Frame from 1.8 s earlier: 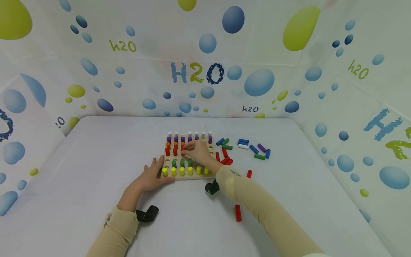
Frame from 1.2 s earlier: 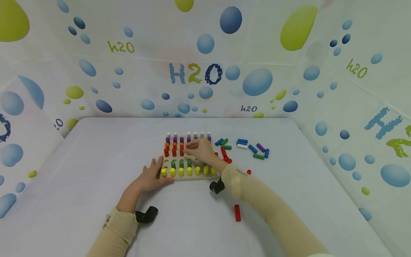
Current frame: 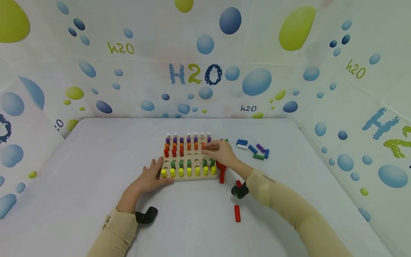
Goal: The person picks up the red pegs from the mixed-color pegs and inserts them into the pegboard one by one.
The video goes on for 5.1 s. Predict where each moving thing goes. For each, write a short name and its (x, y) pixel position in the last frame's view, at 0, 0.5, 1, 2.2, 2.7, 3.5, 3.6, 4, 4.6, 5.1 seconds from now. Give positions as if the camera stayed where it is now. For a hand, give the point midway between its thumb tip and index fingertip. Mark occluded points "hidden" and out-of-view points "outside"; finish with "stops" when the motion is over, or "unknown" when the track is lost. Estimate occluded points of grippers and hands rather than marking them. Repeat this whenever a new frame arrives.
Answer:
red cylindrical peg: (240, 185) (240, 185) (240, 185) (240, 185) (240, 185) (242, 190) (242, 190) (243, 189) (241, 186) (243, 177)
right hand: (198, 149) (207, 151) (216, 154) (231, 171) (232, 178) (233, 187) (234, 187) (233, 189) (232, 188) (234, 175)

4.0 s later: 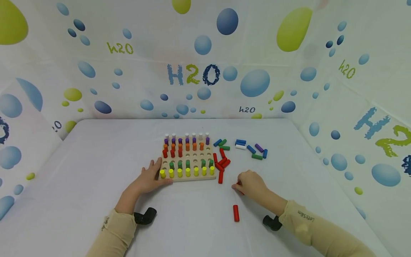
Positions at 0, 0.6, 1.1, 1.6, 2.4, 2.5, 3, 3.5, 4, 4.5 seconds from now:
red cylindrical peg: (239, 187) (238, 184) (239, 175) (240, 164) (229, 155) (227, 155) (212, 151) (200, 150) (192, 150) (188, 151)
right hand: (230, 187) (229, 186) (231, 173) (235, 161) (224, 153) (222, 152) (207, 148) (195, 147) (186, 147) (181, 147)

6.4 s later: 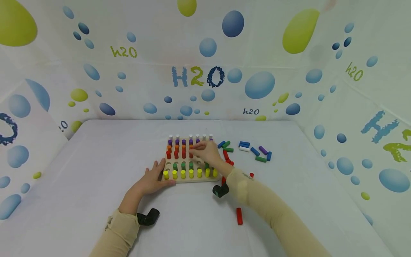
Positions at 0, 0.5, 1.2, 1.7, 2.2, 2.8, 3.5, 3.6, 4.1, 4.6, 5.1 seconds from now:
right hand: (186, 149) (196, 149) (209, 157) (219, 163) (230, 171) (236, 184) (234, 207) (234, 209) (234, 219) (233, 225) (231, 222)

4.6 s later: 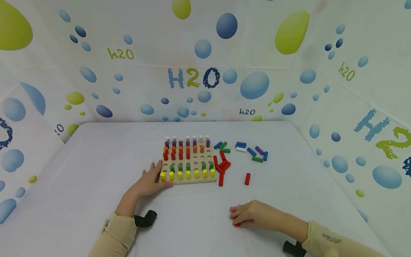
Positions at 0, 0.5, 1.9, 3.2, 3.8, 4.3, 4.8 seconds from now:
red cylindrical peg: (236, 221) (236, 219) (232, 187) (216, 157) (202, 152) (196, 153) (195, 155)
right hand: (230, 224) (229, 222) (226, 185) (211, 154) (198, 151) (192, 151) (190, 152)

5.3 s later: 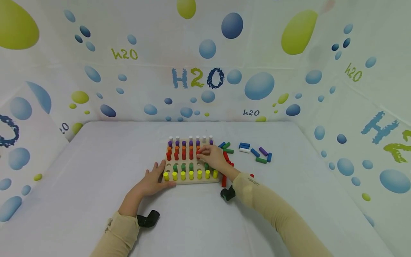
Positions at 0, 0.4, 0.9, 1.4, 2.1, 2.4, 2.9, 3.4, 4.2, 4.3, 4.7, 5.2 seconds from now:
red cylindrical peg: (227, 156) (227, 156) (227, 156) (227, 156) (227, 156) (227, 156) (227, 156) (227, 156) (224, 155) (224, 155) (226, 153) (232, 148)
right hand: (192, 154) (192, 153) (197, 151) (205, 151) (220, 151) (222, 150) (224, 150) (220, 151) (219, 158) (218, 158) (218, 155) (225, 148)

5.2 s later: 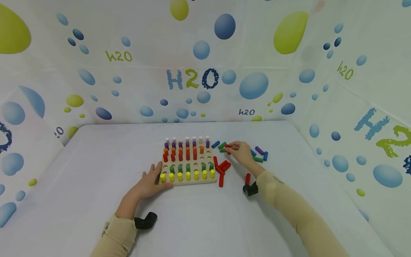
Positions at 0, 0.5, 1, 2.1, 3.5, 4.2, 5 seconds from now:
red cylindrical peg: (228, 148) (230, 144) (225, 145) (205, 152) (202, 156) stops
right hand: (222, 148) (224, 143) (219, 144) (200, 151) (197, 153) (202, 150) (214, 150)

